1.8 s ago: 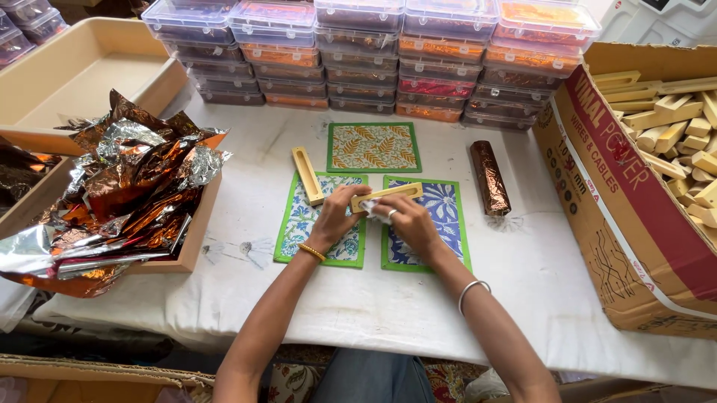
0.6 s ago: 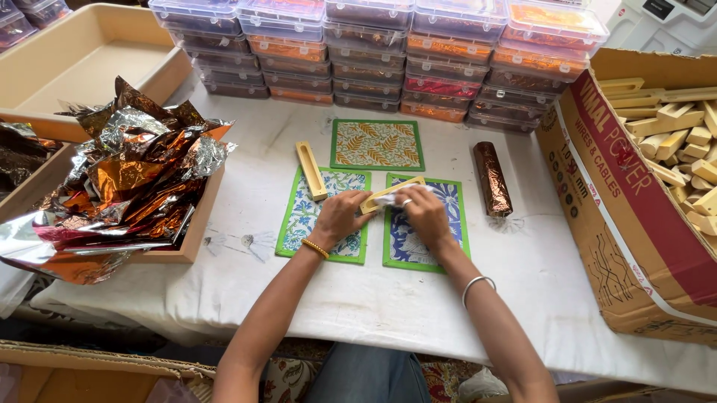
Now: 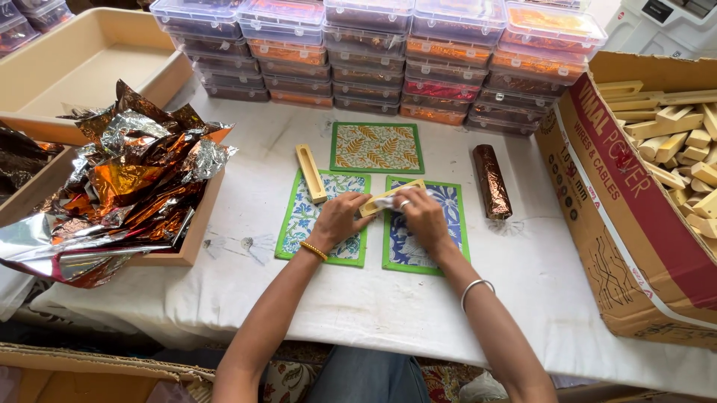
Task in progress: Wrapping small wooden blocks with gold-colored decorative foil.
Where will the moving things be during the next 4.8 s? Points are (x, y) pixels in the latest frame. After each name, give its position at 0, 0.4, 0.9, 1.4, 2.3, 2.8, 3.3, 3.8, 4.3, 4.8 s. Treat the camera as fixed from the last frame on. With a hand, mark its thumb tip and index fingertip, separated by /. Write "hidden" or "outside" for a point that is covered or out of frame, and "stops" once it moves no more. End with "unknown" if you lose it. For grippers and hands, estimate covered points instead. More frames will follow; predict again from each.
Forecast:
slotted wooden block: (392, 197) (390, 200) (393, 200) (387, 202) (400, 199) (389, 204) (391, 199) (406, 210) (393, 206) (399, 202)
white wiping cloth: (388, 203) (409, 196) (389, 205) (394, 189) (362, 208) (399, 189) (403, 184) (355, 213) (407, 191) (379, 197)
left hand: (374, 219)/(370, 198) (374, 220)/(370, 201) (374, 218)/(372, 198) (380, 224)/(369, 174) (373, 228)/(370, 175) (371, 226)/(370, 176) (372, 225)/(362, 171) (367, 231)/(371, 178) stops
right hand: (402, 202)/(397, 201) (418, 195)/(412, 192) (400, 204)/(399, 202) (412, 209)/(397, 182) (375, 222)/(362, 199) (400, 205)/(399, 182) (404, 200)/(398, 179) (366, 227)/(359, 202) (404, 200)/(408, 181) (382, 212)/(375, 189)

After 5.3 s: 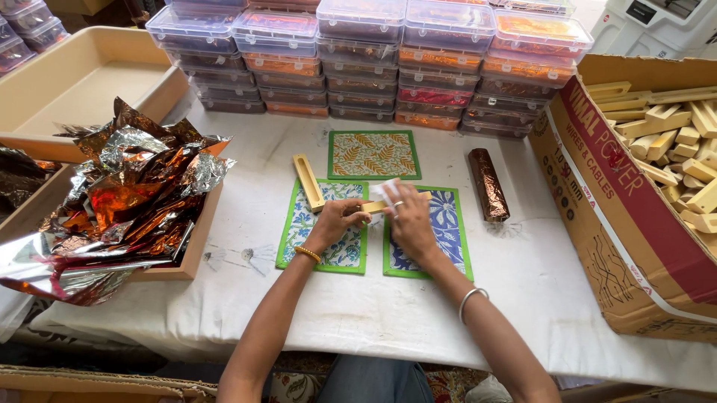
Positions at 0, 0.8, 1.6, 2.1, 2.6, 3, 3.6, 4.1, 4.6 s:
slotted wooden block: (387, 205) (404, 198) (405, 199) (391, 204) (384, 203) (389, 205) (394, 206) (408, 196) (394, 200)
white wiping cloth: (385, 191) (369, 200) (367, 201) (404, 189) (382, 195) (395, 191) (403, 188) (371, 200) (408, 183)
left hand: (368, 213)/(372, 201) (367, 220)/(368, 215) (372, 221)/(372, 203) (367, 211)/(373, 194) (368, 217)/(369, 192) (371, 221)/(372, 187) (373, 225)/(368, 179) (376, 218)/(373, 211) (367, 206)/(365, 209)
right hand: (385, 206)/(385, 184) (374, 215)/(368, 193) (376, 215)/(373, 192) (406, 197)/(406, 183) (387, 207)/(378, 188) (401, 199)/(400, 183) (410, 197)/(405, 185) (379, 206)/(372, 190) (410, 193)/(412, 181)

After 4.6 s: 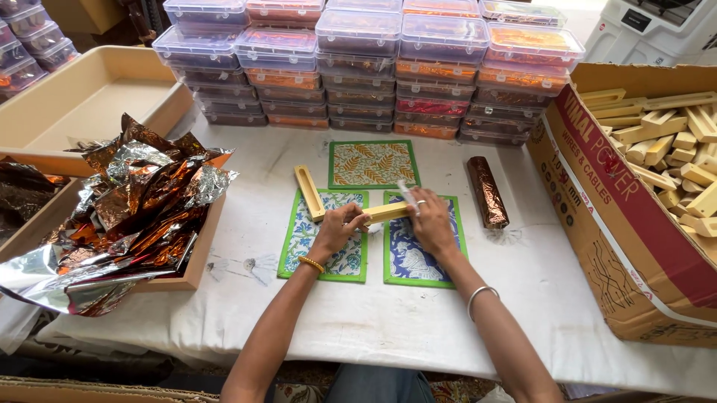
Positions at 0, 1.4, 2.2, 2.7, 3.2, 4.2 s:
slotted wooden block: (393, 210) (392, 211) (391, 219) (390, 215) (390, 219) (382, 193)
white wiping cloth: (407, 194) (416, 194) (415, 195) (415, 191) (416, 192) (389, 215)
left hand: (367, 217)/(365, 220) (367, 221)/(359, 208) (377, 236)/(372, 206) (383, 226)/(388, 213) (385, 229)/(387, 214) (369, 205)/(374, 226)
right hand: (409, 204)/(411, 192) (415, 204)/(415, 189) (415, 206)/(419, 191) (414, 205)/(420, 179) (417, 205)/(420, 183) (407, 210)/(373, 215)

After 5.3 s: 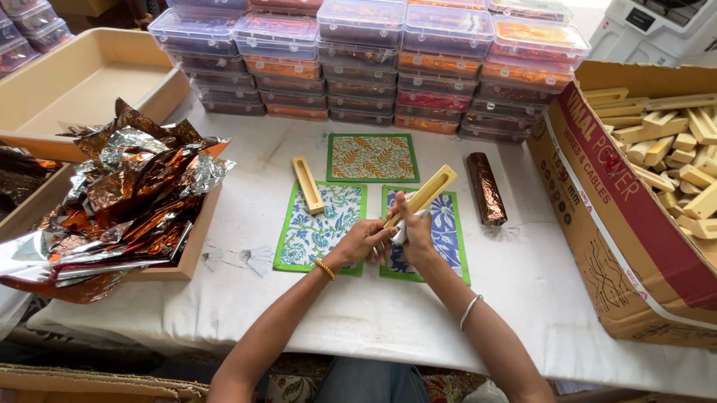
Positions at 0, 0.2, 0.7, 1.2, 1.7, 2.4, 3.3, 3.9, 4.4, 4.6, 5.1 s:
slotted wooden block: (420, 198) (414, 216) (423, 197) (420, 209) (421, 211) (421, 212) (418, 214) (395, 194) (364, 217) (366, 218) (372, 215)
white wiping cloth: (401, 227) (438, 207) (402, 227) (424, 217) (419, 222) (422, 221) (435, 215) (407, 204) (384, 218) (386, 217) (407, 201)
left hand: (393, 229)/(389, 243) (391, 236)/(391, 249) (381, 216)/(389, 240) (395, 235)/(396, 245) (385, 230)/(377, 227) (395, 245)/(391, 225) (388, 233)/(393, 251) (378, 220)/(349, 173) (376, 223)/(352, 216) (375, 220)/(353, 219) (367, 215)/(348, 212)
right hand: (399, 195)/(400, 201) (439, 176)/(434, 190) (402, 194)/(400, 196) (429, 182)/(432, 189) (415, 190)/(422, 193) (416, 188)/(422, 193) (439, 181)/(436, 184) (378, 216)/(389, 215) (385, 220)/(389, 207) (388, 216)/(390, 204) (382, 223)/(397, 209)

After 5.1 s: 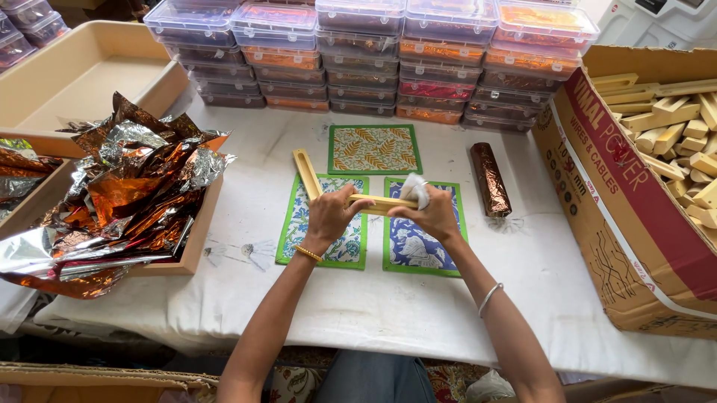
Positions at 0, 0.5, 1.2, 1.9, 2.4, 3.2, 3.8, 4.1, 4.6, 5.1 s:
slotted wooden block: (379, 205) (390, 207) (391, 210) (389, 202) (389, 208) (392, 203) (386, 201) (392, 198) stops
white wiping cloth: (414, 190) (426, 193) (428, 193) (433, 185) (377, 210) (367, 211) (400, 201) (374, 208) (369, 215) (375, 210)
left hand: (374, 205)/(355, 202) (372, 202)/(366, 218) (374, 205)/(368, 228) (383, 225)/(368, 195) (374, 221)/(365, 204) (374, 223)/(369, 186) (369, 218)/(376, 194) (368, 217)/(373, 196) (362, 209)/(375, 185) (370, 216)/(371, 180)
right hand: (389, 213)/(403, 199) (417, 201)/(417, 189) (419, 201)/(418, 185) (423, 176)/(439, 179) (378, 219)/(374, 207) (374, 223)/(369, 210) (412, 209)/(408, 196) (388, 211)/(374, 197) (385, 209)/(376, 204) (388, 211)/(381, 204)

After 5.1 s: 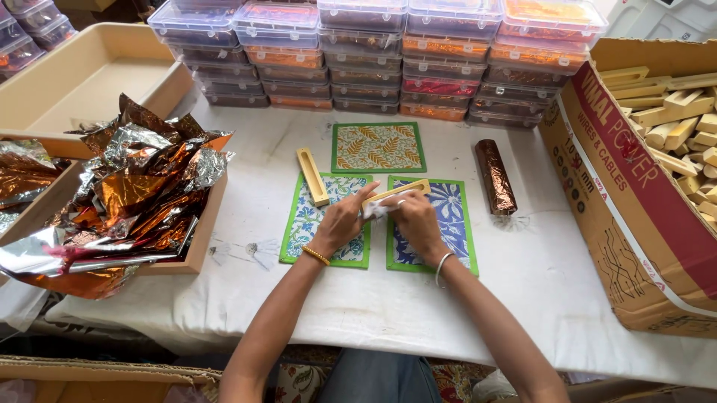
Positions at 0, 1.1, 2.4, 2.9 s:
slotted wooden block: (397, 195) (393, 198) (389, 187) (449, 151)
slotted wooden block: (311, 177) (311, 177) (311, 177) (332, 168)
white wiping cloth: (378, 208) (408, 183) (461, 186) (461, 186)
left hand: (374, 215)/(374, 178) (382, 216)/(376, 178) (353, 195)/(331, 160) (318, 180)/(306, 160)
right hand: (391, 209)/(384, 202) (414, 192)/(410, 175) (396, 203)/(404, 186) (447, 172)/(451, 167)

